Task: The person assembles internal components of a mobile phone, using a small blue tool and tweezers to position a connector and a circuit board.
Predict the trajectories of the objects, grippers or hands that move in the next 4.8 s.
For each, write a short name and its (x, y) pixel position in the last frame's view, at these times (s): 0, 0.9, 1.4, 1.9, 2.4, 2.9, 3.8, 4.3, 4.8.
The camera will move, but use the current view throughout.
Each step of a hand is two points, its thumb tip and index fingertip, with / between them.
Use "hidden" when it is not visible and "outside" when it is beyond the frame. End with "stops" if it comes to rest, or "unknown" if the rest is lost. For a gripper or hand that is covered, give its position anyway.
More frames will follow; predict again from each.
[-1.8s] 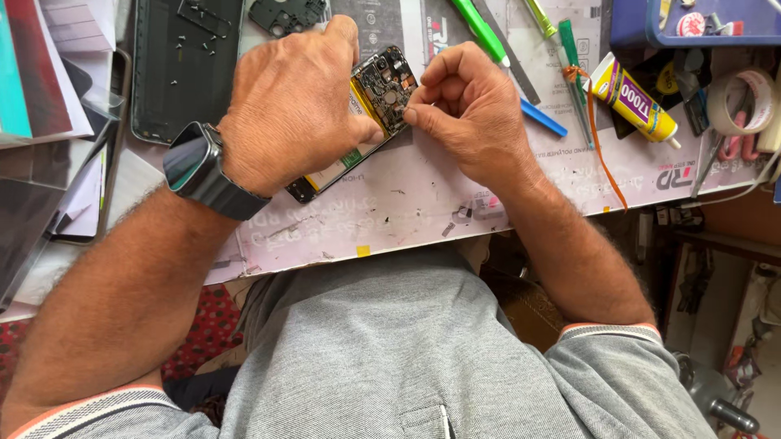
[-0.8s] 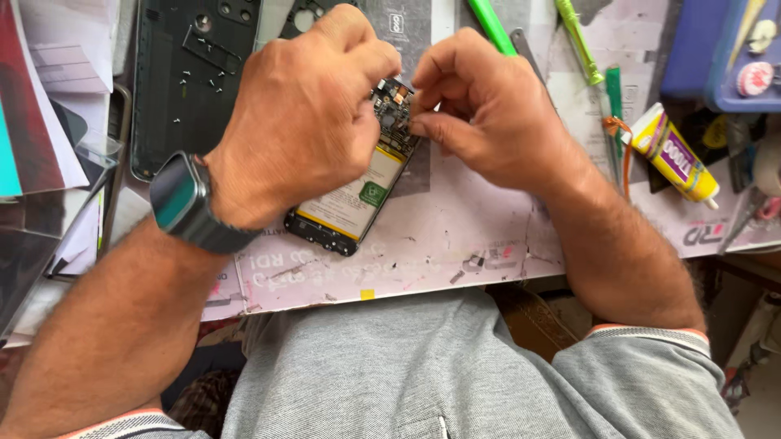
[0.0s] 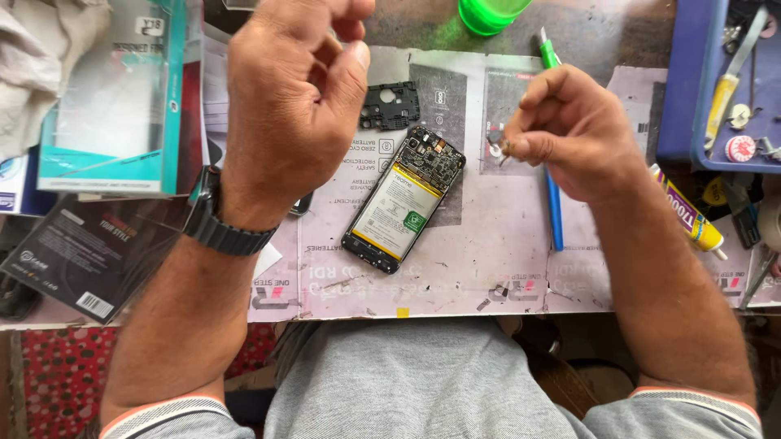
small flex connector: (502, 149) (466, 163) (449, 170) (444, 177) (443, 180) hidden hidden hidden hidden
left hand: (352, 56)/(372, 15) (423, 138)/(430, 135) (421, 142)/(427, 139) (430, 165)/(424, 160) (432, 167)/(425, 162) (428, 167)/(425, 164) stops
right hand: (526, 141)/(532, 107) (452, 172)/(447, 134) (456, 172)/(469, 139) (451, 178)/(462, 149) (451, 182)/(461, 153) (475, 173)/(474, 152) (467, 200)/(461, 188) (455, 186)/(461, 167) (458, 187)/(463, 176)

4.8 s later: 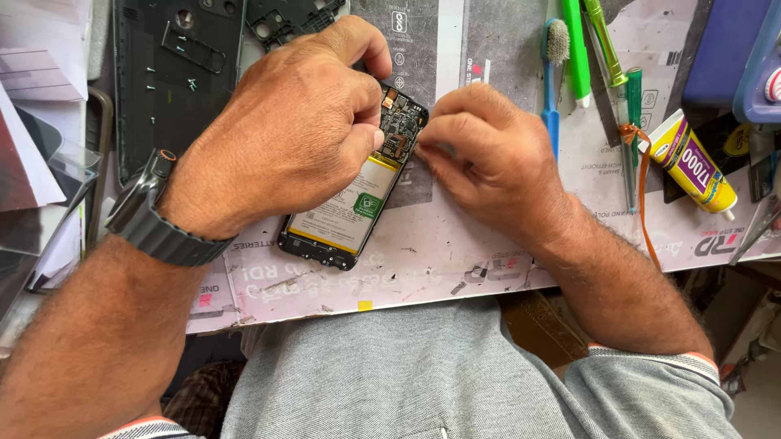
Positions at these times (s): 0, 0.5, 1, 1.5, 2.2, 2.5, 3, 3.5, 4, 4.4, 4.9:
right hand: (422, 151)/(428, 139) (433, 184)/(415, 168) (430, 180)/(413, 169) (432, 183)/(416, 170) (435, 184)/(402, 165) (434, 184)/(399, 164) (432, 184)/(403, 168) stops

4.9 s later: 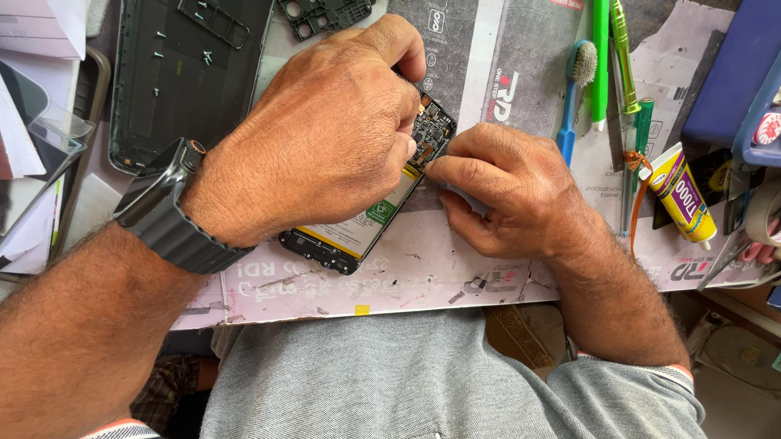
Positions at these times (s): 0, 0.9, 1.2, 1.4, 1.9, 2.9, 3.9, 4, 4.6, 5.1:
left hand: (412, 133)/(409, 123) (405, 130)/(406, 126) stops

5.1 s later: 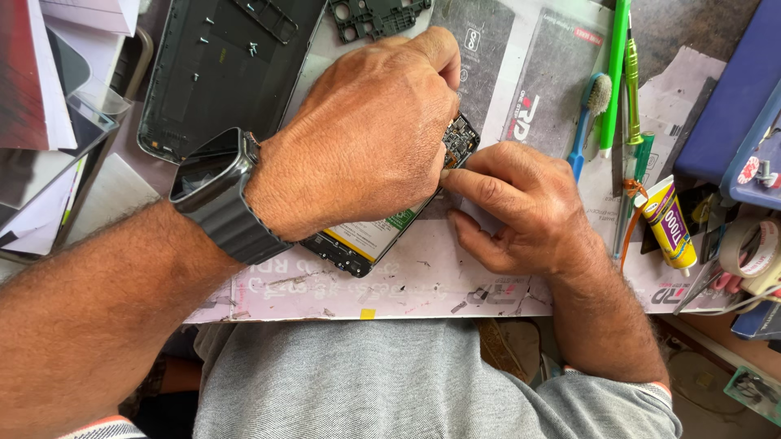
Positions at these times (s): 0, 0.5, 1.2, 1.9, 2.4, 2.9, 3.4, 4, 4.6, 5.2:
opened phone with exposed battery: (389, 193) (390, 192) (391, 191) (394, 192) (393, 193) (392, 193) (393, 191) (392, 189) (398, 181) (405, 169)
left hand: (432, 132)/(426, 131) (431, 140)/(425, 129) (427, 136)/(425, 131) (434, 131)/(431, 129) (436, 138)/(434, 125) (436, 147)/(434, 124) (433, 145)/(438, 131) (443, 147)/(440, 148) (462, 161)/(454, 143) (473, 129)/(468, 125)
right hand: (459, 210)/(445, 176) (456, 209)/(446, 177) (453, 211)/(446, 177) (459, 212)/(461, 178) (456, 212)/(456, 174) (457, 212)/(462, 173) (456, 209)/(457, 172) (471, 173)/(503, 130) (466, 164)/(504, 115) (472, 142)/(486, 124)

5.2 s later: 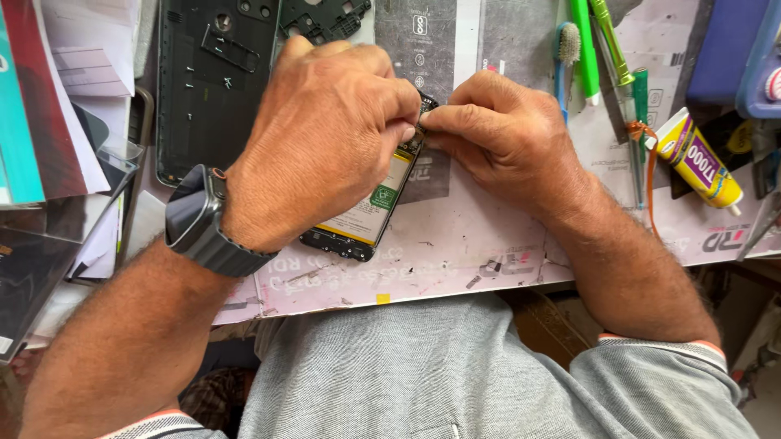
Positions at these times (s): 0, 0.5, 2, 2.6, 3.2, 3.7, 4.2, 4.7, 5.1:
opened phone with exposed battery: (364, 173) (380, 167) (368, 178) (367, 175) (368, 175) (369, 176) (370, 174) stops
left hand: (414, 125)/(409, 122) (417, 125)/(405, 118) (406, 130)/(399, 136) (405, 140)/(400, 135) (403, 139)/(397, 134) (402, 141)/(396, 134) (402, 140)/(395, 131) (407, 140)/(400, 129) (417, 137)/(411, 128)
right hand: (429, 135)/(431, 117) (440, 134)/(438, 112) (433, 156)/(442, 141) (435, 165)/(429, 152) (434, 175)/(428, 164) (439, 186)/(428, 170) (436, 182)/(428, 169) stops

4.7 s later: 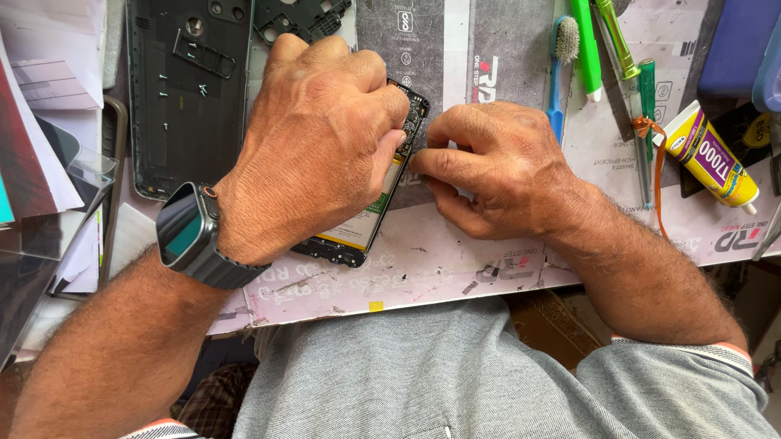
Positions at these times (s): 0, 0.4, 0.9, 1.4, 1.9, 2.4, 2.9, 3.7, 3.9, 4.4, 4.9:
left hand: (401, 136)/(393, 123) (411, 133)/(404, 124) (404, 135)/(399, 120) (402, 134)/(402, 125) (401, 133)/(402, 123) (402, 130)/(401, 125) (391, 123)/(391, 116) (378, 118)/(389, 100) (373, 113)/(391, 95) (362, 111)/(379, 104) (367, 117)/(371, 110)
right hand: (435, 179)/(422, 165) (433, 178)/(422, 162) (435, 179)/(418, 160) (437, 179)/(422, 157) (438, 181)/(413, 157) (438, 177)/(407, 152) (435, 184)/(406, 149) stops

